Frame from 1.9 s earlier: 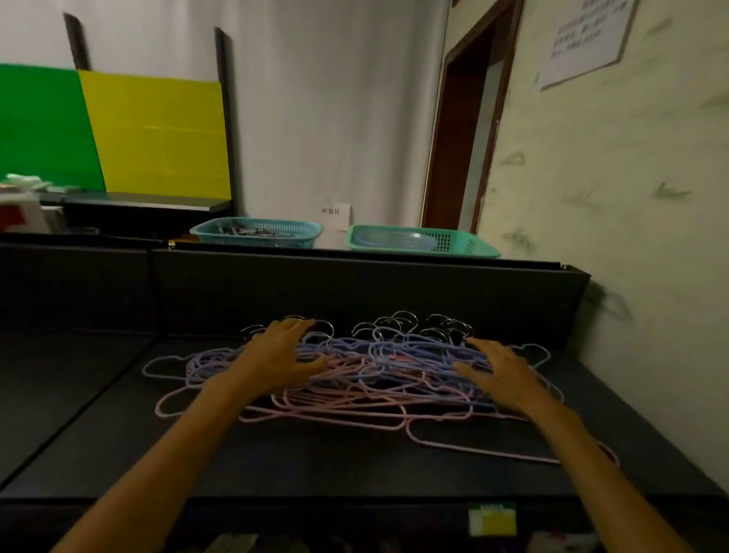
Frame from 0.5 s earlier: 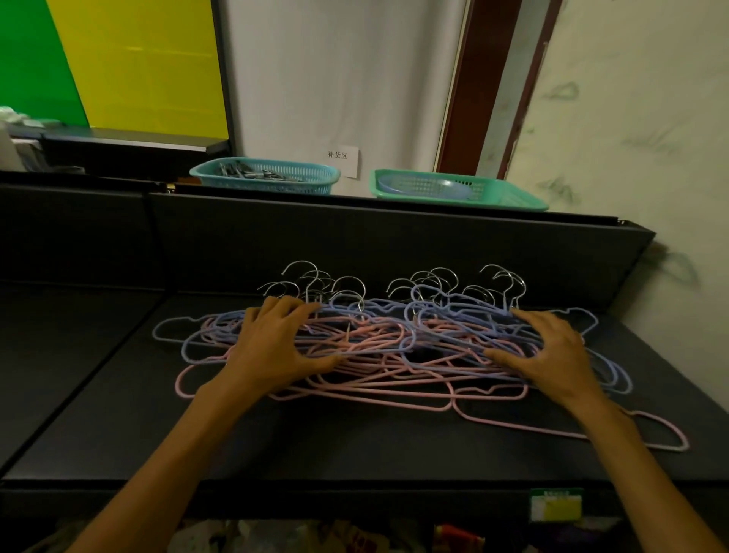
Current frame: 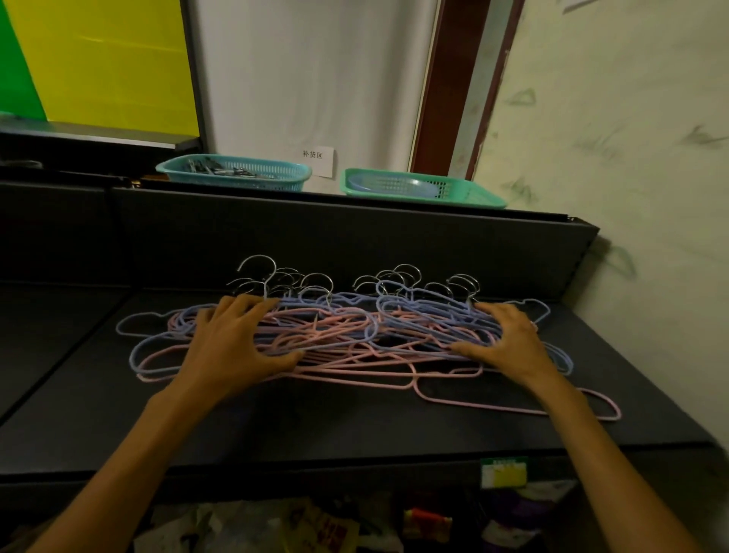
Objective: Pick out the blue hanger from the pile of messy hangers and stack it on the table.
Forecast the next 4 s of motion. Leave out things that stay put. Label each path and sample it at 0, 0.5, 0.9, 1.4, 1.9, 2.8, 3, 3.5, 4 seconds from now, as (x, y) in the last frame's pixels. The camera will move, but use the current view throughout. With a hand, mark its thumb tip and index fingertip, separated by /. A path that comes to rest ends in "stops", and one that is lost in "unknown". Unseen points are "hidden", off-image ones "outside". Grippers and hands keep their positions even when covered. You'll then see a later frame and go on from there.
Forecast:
blue hanger: (253, 342) (271, 353) (216, 386) outside outside outside outside outside outside
blue hanger: (473, 330) (475, 339) (473, 342) (266, 357) outside outside outside outside outside
left hand: (304, 355)/(276, 295) (334, 381)/(298, 317) (284, 419)/(242, 347) outside outside outside outside outside outside
right hand: (452, 348)/(475, 304) (464, 360)/(485, 313) (448, 375)/(464, 316) (211, 413)/(237, 332) outside outside outside outside outside

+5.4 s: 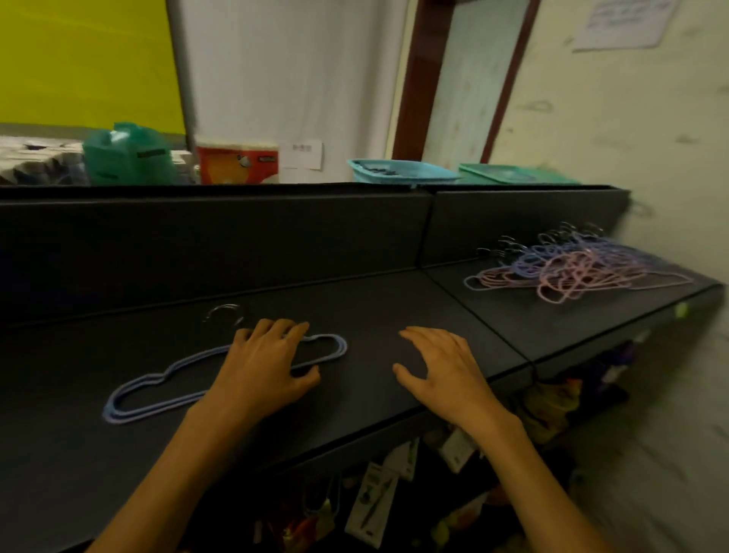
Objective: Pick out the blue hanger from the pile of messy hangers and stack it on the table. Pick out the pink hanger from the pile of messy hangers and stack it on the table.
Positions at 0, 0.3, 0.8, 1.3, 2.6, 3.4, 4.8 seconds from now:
pink hanger: hidden hidden hidden hidden (585, 270) (601, 269) (474, 510)
blue hanger: hidden hidden hidden hidden (636, 254) (646, 246) (510, 317)
left hand: (324, 363)/(313, 311) (487, 357)/(468, 310) (642, 346)/(619, 304) (620, 276)/(604, 244) (586, 270)/(551, 250) (606, 277)/(563, 251) (505, 460)/(413, 448)
right hand: (394, 364)/(398, 326) (552, 370)/(553, 335) (707, 373)/(705, 347) (676, 299)/(676, 280) (630, 261)/(612, 241) (634, 260)/(615, 235) (503, 346)/(469, 297)

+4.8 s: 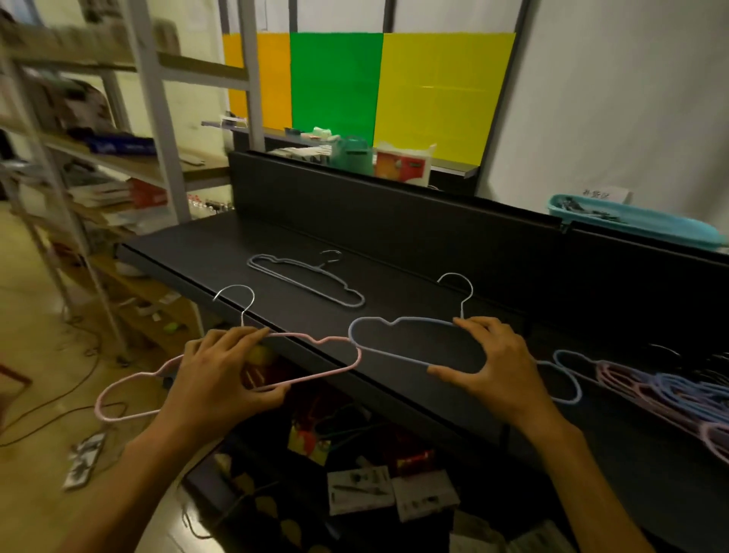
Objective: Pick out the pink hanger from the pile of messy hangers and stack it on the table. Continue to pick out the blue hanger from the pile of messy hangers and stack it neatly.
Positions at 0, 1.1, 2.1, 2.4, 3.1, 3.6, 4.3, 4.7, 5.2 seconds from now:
pink hanger: (233, 366) (188, 236) (198, 222) (194, 223) (195, 227) (195, 228) hidden hidden hidden
blue hanger: (461, 350) (344, 282) (320, 289) (321, 288) (321, 288) (321, 288) (321, 288) hidden hidden
left hand: (290, 389)/(268, 335) (215, 257)/(223, 223) (221, 245)/(237, 216) (216, 244)/(232, 219) (213, 247)/(236, 229) (250, 255)/(275, 233) (434, 396)/(477, 354) (654, 512)/(701, 453) outside
right hand: (430, 370)/(455, 317) (294, 270)/(331, 249) (271, 270)/(307, 255) (271, 255)/(294, 242) (262, 254)/(285, 242) (282, 279)/(308, 265) (518, 530)/(576, 514) outside outside

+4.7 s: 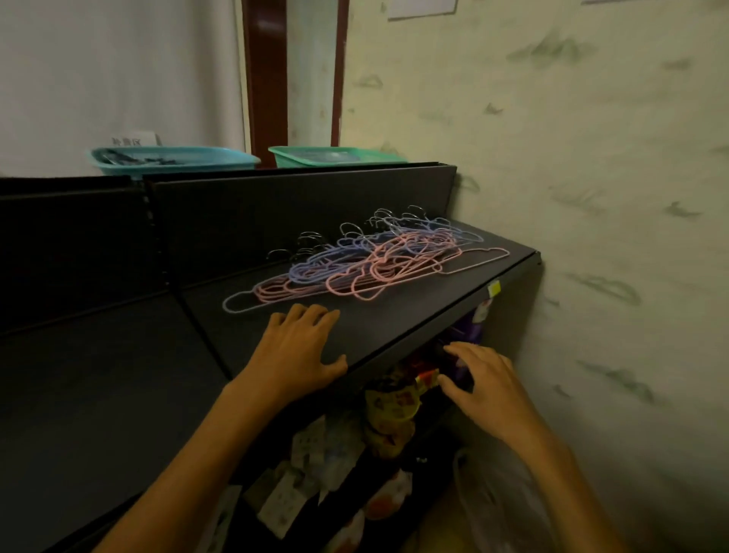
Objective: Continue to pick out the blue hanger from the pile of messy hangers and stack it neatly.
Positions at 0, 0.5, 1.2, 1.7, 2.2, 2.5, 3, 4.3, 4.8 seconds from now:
blue hanger: hidden hidden (437, 234) (438, 230) (470, 228) (471, 228) (473, 230) (454, 230) (394, 254)
blue hanger: hidden hidden hidden hidden hidden (446, 238) (445, 239) (418, 253) (324, 331)
left hand: (352, 353)/(342, 300) (405, 264)/(392, 229) (420, 241)/(400, 217) (430, 245)/(405, 224) (458, 241)/(426, 222) (464, 243)/(437, 220) (465, 244)/(439, 219) (442, 257)/(402, 237) (366, 328)/(298, 308)
right hand: (437, 376)/(442, 346) (460, 279)/(461, 259) (442, 235)/(436, 216) (441, 232)/(433, 210) (472, 235)/(467, 212) (475, 236)/(468, 213) (476, 237)/(471, 214) (462, 237)/(447, 212) (408, 267)/(380, 229)

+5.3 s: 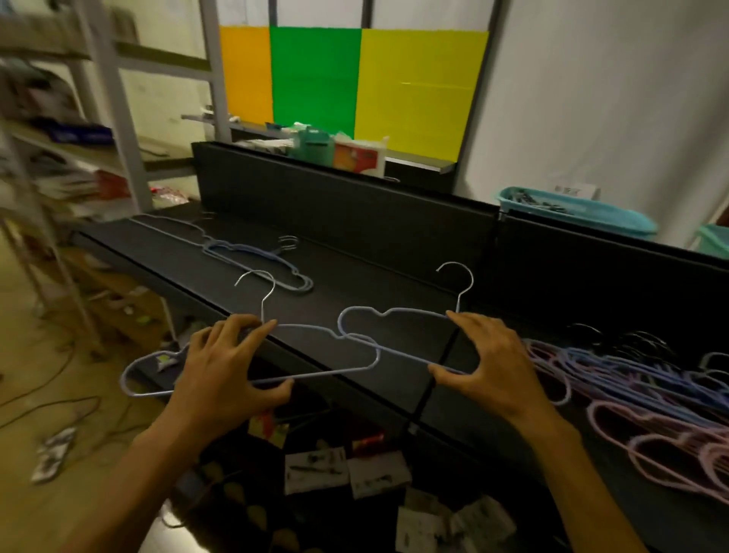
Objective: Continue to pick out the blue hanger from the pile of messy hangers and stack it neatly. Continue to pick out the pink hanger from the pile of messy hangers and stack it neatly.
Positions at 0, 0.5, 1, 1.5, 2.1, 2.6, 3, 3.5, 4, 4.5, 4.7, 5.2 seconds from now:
blue hanger: (453, 347) (321, 278) (305, 258) (262, 260) (255, 263) (255, 263) (255, 263) hidden hidden hidden hidden hidden
blue hanger: (255, 355) (178, 285) (173, 237) (174, 220) (205, 231) (245, 255) (259, 263) stops
left hand: (293, 385)/(273, 328) (193, 295)/(189, 257) (174, 243)/(184, 215) (164, 228)/(177, 197) (194, 236)/(210, 203) (235, 259)/(257, 228) (250, 270)/(270, 240) (271, 271)/(295, 239) (355, 329)/(391, 292) (576, 472)/(615, 408) (669, 508)/(701, 435) outside
right hand: (428, 368)/(448, 308) (295, 287)/(318, 247) (278, 260)/(307, 232) (236, 260)/(265, 236) (246, 257)/(272, 238) (297, 274)/(321, 258) (309, 277)/(332, 261) (299, 285)/(332, 277) (390, 383)/(436, 372) outside outside outside

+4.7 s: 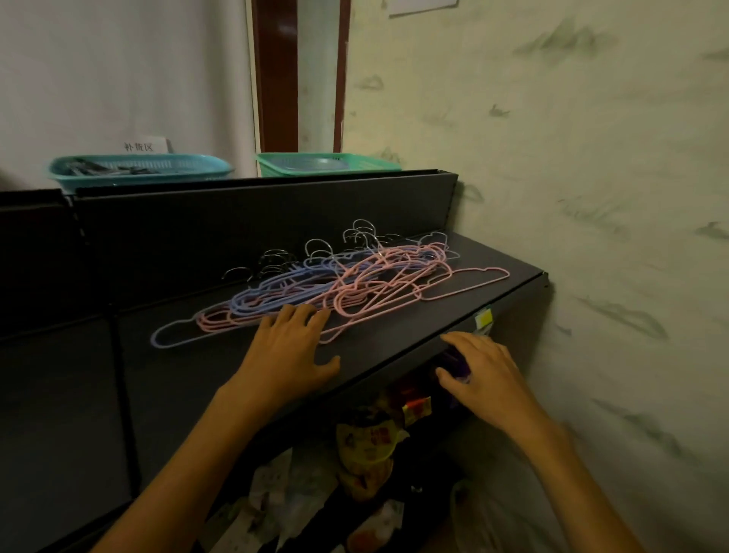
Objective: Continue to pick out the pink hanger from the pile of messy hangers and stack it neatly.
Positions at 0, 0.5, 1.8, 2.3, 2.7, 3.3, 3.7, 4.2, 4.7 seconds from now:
pink hanger: hidden hidden (449, 261) (459, 248) (466, 248) (471, 252) (431, 266) (277, 362) outside
pink hanger: hidden hidden hidden (398, 269) (401, 271) (399, 274) (346, 318) outside hidden
left hand: (345, 353)/(331, 298) (359, 291)/(343, 251) (402, 295)/(370, 259) (421, 278)/(392, 243) (422, 279)/(394, 243) (430, 282)/(391, 255) (384, 325)/(335, 293) outside unknown
right hand: (436, 369)/(440, 332) (418, 302)/(417, 269) (447, 276)/(429, 243) (456, 264)/(446, 232) (465, 260)/(451, 232) (470, 266)/(452, 234) (433, 286)/(408, 247) (274, 403)/(238, 328) outside

